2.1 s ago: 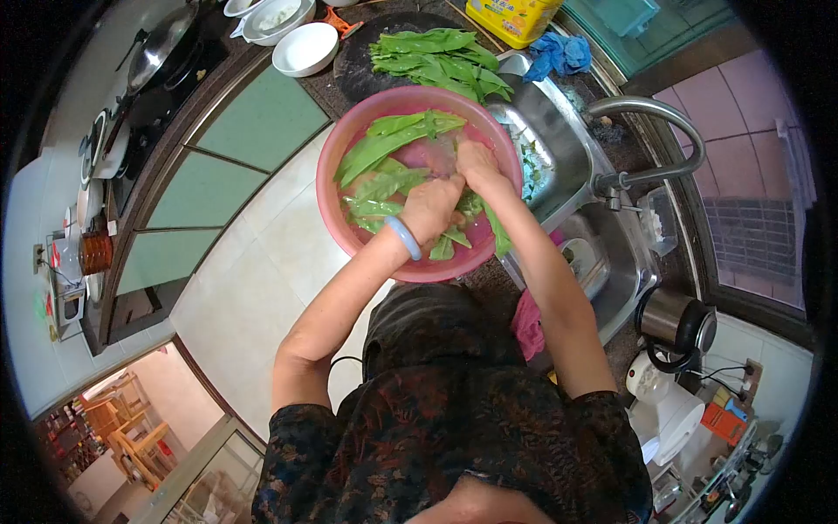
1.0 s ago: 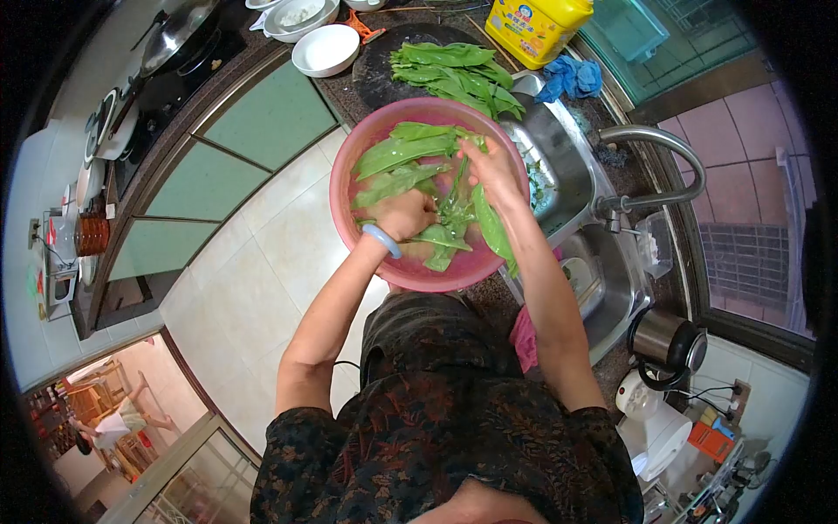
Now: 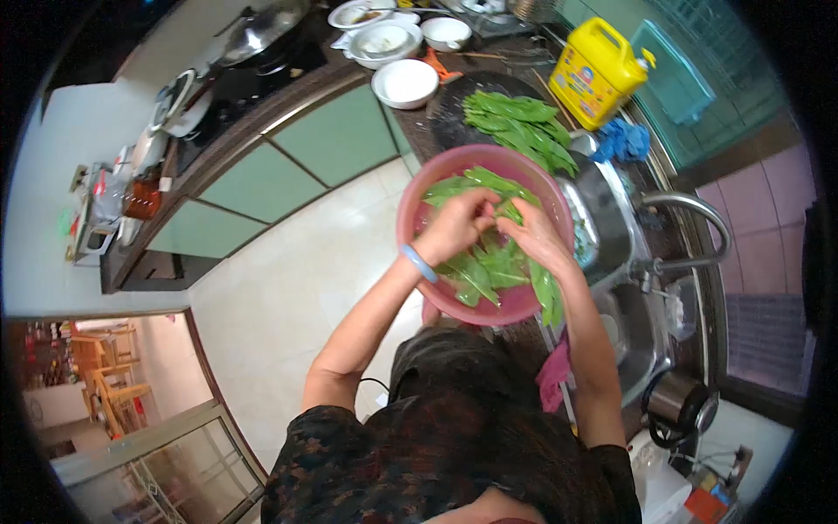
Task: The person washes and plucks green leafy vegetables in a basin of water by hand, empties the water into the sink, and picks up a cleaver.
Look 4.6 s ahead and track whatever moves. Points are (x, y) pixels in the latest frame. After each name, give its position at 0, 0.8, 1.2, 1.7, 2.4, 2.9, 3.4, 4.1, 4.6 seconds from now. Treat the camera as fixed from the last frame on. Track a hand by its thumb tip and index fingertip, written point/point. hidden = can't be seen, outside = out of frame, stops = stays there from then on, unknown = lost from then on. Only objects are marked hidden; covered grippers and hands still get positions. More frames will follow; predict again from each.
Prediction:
bunch of long green leaves: (534, 259) (505, 239) (532, 271) (596, 240) (516, 278) (542, 253) (549, 250) (562, 237) (565, 241)
left hand: (492, 220)/(495, 203) (491, 216)/(490, 204) (504, 215)/(507, 206) (466, 208)/(467, 197) (570, 219)/(575, 204) (524, 207)/(532, 199) (528, 206)/(529, 186) (523, 225)/(533, 198) (492, 265)/(492, 259)
right hand: (501, 221)/(504, 210) (497, 231)/(505, 220) (501, 227)/(513, 220) (637, 197)/(620, 207) (550, 225)/(547, 218) (539, 200)/(544, 193) (549, 192)/(551, 190) (576, 177)/(570, 177) (571, 175)/(569, 176)

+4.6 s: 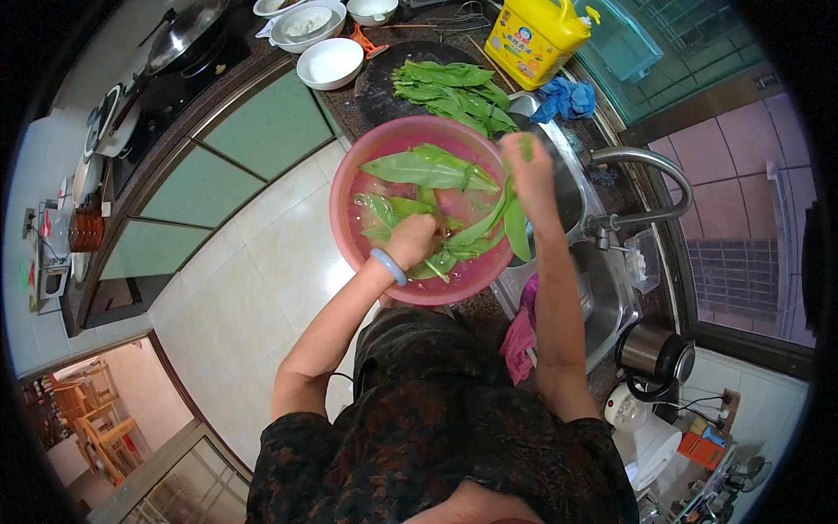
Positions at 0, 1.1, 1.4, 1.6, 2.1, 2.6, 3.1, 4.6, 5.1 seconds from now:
bunch of long green leaves: (511, 207) (466, 231) (482, 249) (488, 255) (526, 228) (500, 262) (469, 241) (476, 249) (485, 216)
left hand: (437, 240)/(437, 234) (434, 219)/(439, 196) (426, 233)/(426, 210) (430, 229)/(427, 213) (420, 195)/(418, 187) (518, 172)/(528, 154) (429, 227)/(423, 224) (422, 221)/(417, 200) (437, 245)/(438, 236)
right hand: (511, 138)/(509, 139) (446, 225)/(454, 217) (444, 252)/(448, 235) (440, 246)/(450, 230) (559, 176)/(549, 181) (425, 256)/(430, 243) (431, 212)/(433, 213) (434, 241)/(434, 222) (479, 176)/(483, 176)

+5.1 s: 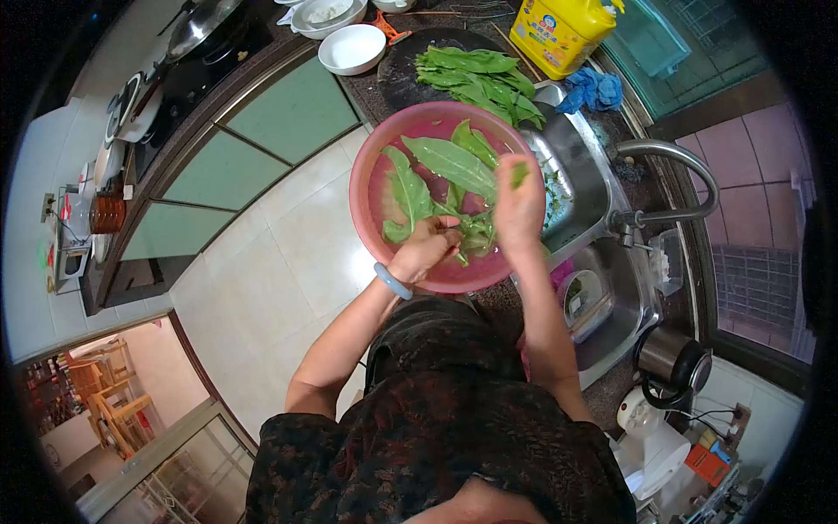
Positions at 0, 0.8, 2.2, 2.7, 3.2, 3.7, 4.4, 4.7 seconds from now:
bunch of long green leaves: (505, 204) (513, 209) (465, 207) (474, 216) (479, 210) (498, 203) (507, 181) (508, 178)
left hand: (457, 232)/(459, 223) (409, 223)/(406, 212) (421, 179)/(414, 160) (435, 182)/(427, 160) (442, 166)/(439, 160) (458, 162)/(456, 161) (451, 217)/(446, 212) (444, 210)/(441, 191)
right hand: (501, 162)/(505, 163) (456, 183)/(458, 170) (436, 190)/(437, 182) (443, 184)/(445, 183) (452, 167)/(457, 164) (471, 149)/(476, 147) (517, 115)/(517, 116) (506, 127)/(509, 129)

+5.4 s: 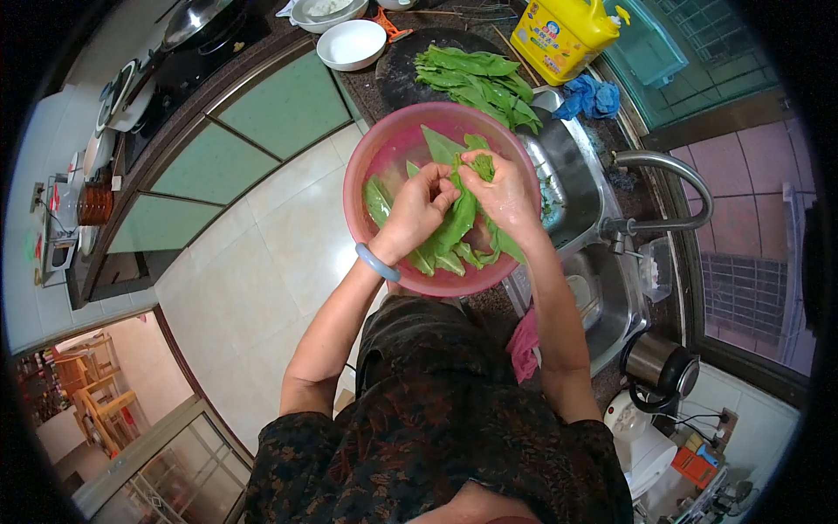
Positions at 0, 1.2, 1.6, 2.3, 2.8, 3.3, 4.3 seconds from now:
bunch of long green leaves: (482, 212) (472, 222) (483, 235) (550, 218) (569, 243) (515, 225) (527, 182)
left hand: (457, 194)/(454, 177) (431, 189)/(427, 162) (431, 211)/(442, 183) (425, 196)/(424, 183) (494, 205)/(496, 199) (483, 185)/(479, 194) (456, 218)/(442, 213)
right hand: (462, 169)/(464, 158) (449, 187)/(449, 183) (445, 218)/(447, 200) (613, 179)/(596, 181) (613, 187)/(608, 186) (489, 171)/(490, 165) (549, 109)/(545, 118)

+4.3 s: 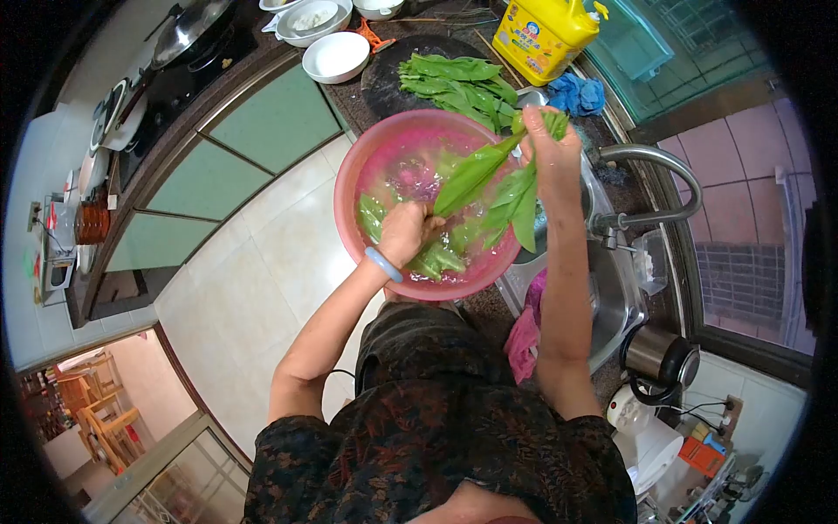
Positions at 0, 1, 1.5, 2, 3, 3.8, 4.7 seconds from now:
bunch of long green leaves: (511, 183) (484, 213) (473, 218) (545, 186) (514, 196) (487, 208) (488, 195)
left hand: (445, 223)/(431, 219) (435, 184)/(437, 160) (437, 165)/(428, 138) (417, 180)/(409, 159) (462, 240)/(468, 237) (453, 170)/(446, 164) (441, 214)/(446, 209)
right hand: (527, 110)/(525, 119) (448, 192)/(454, 179) (445, 171)/(447, 161) (592, 138)/(590, 132) (455, 158)/(456, 154) (455, 155)/(463, 153) (489, 117)/(486, 125)

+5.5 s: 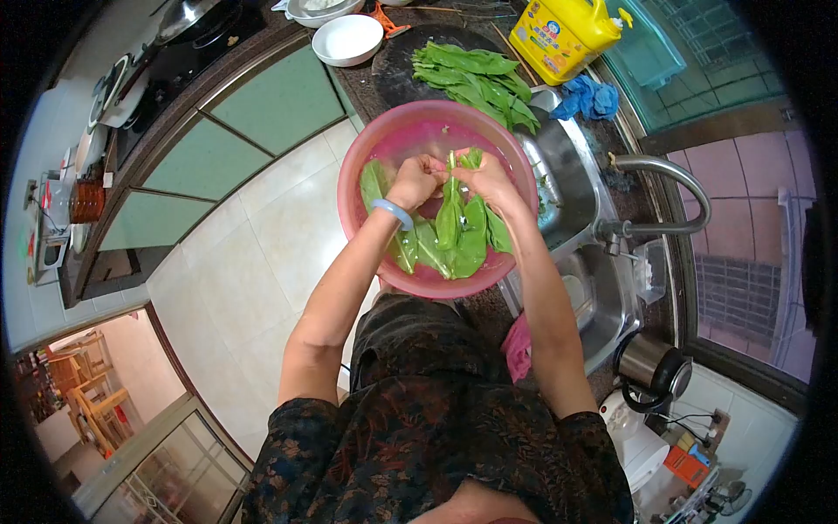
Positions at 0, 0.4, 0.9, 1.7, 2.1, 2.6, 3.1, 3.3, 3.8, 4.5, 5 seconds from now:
bunch of long green leaves: (469, 220) (462, 221) (481, 219) (497, 201) (584, 207) (527, 199) (515, 211) (507, 214) (510, 217) (504, 208) (502, 210)
left hand: (448, 173)/(444, 171) (433, 169)/(432, 160) (441, 169)/(449, 153) (462, 164)/(459, 156) (442, 169)/(436, 160) (440, 233)/(439, 229) (433, 204)/(437, 205) (418, 194)/(426, 191) (421, 185)/(425, 180) (439, 186)/(441, 175) (438, 168)/(443, 150)
right hand: (452, 168)/(453, 166) (446, 163)/(451, 159) (452, 174)/(452, 174) (521, 145)/(524, 146) (608, 135)/(599, 138) (459, 175)/(465, 163) (455, 202)/(455, 189) (466, 200)/(466, 189) (470, 206)/(476, 194) (452, 193)/(452, 182) (458, 188)/(457, 181)

